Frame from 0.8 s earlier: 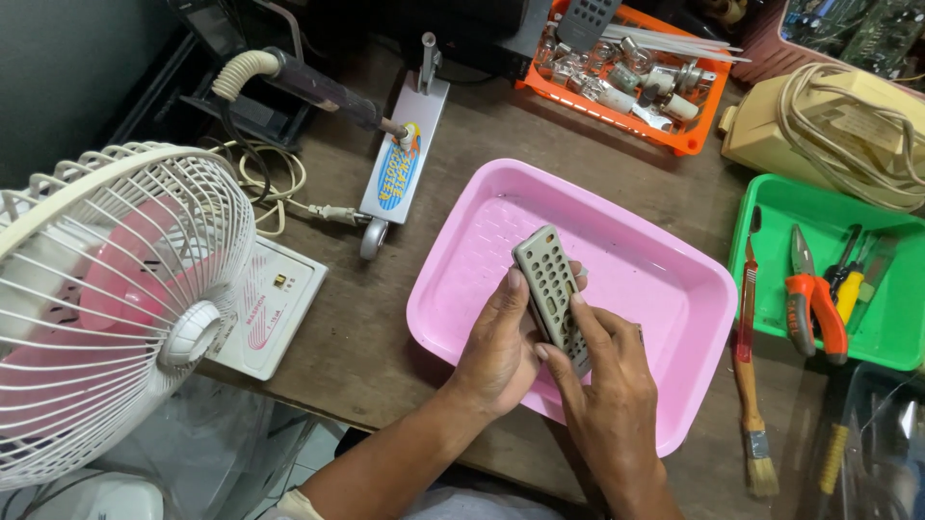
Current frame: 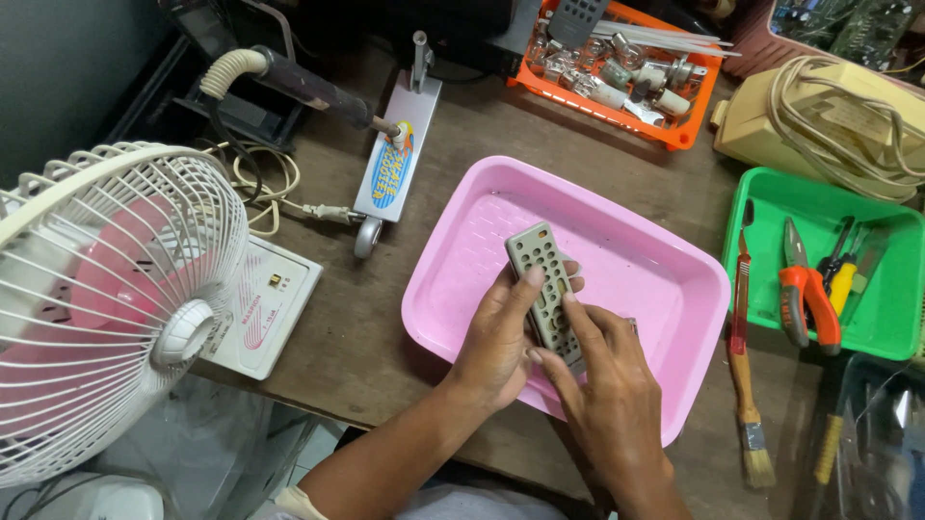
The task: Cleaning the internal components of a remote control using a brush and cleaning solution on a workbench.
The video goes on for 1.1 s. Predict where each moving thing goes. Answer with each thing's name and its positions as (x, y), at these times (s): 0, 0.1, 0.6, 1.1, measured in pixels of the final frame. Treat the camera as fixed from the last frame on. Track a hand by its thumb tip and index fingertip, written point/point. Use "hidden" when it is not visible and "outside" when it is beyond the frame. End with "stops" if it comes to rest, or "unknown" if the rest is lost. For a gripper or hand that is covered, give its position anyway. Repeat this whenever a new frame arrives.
grey remote control casing: (548, 298) (554, 305) (675, 293) (713, 273)
left hand: (534, 269)/(556, 258) (538, 272)/(561, 259) (710, 234)/(733, 223) (783, 189)/(782, 213)
right hand: (540, 350)/(568, 295) (566, 352)/(590, 299) (770, 206)/(746, 180) (815, 196)/(802, 177)

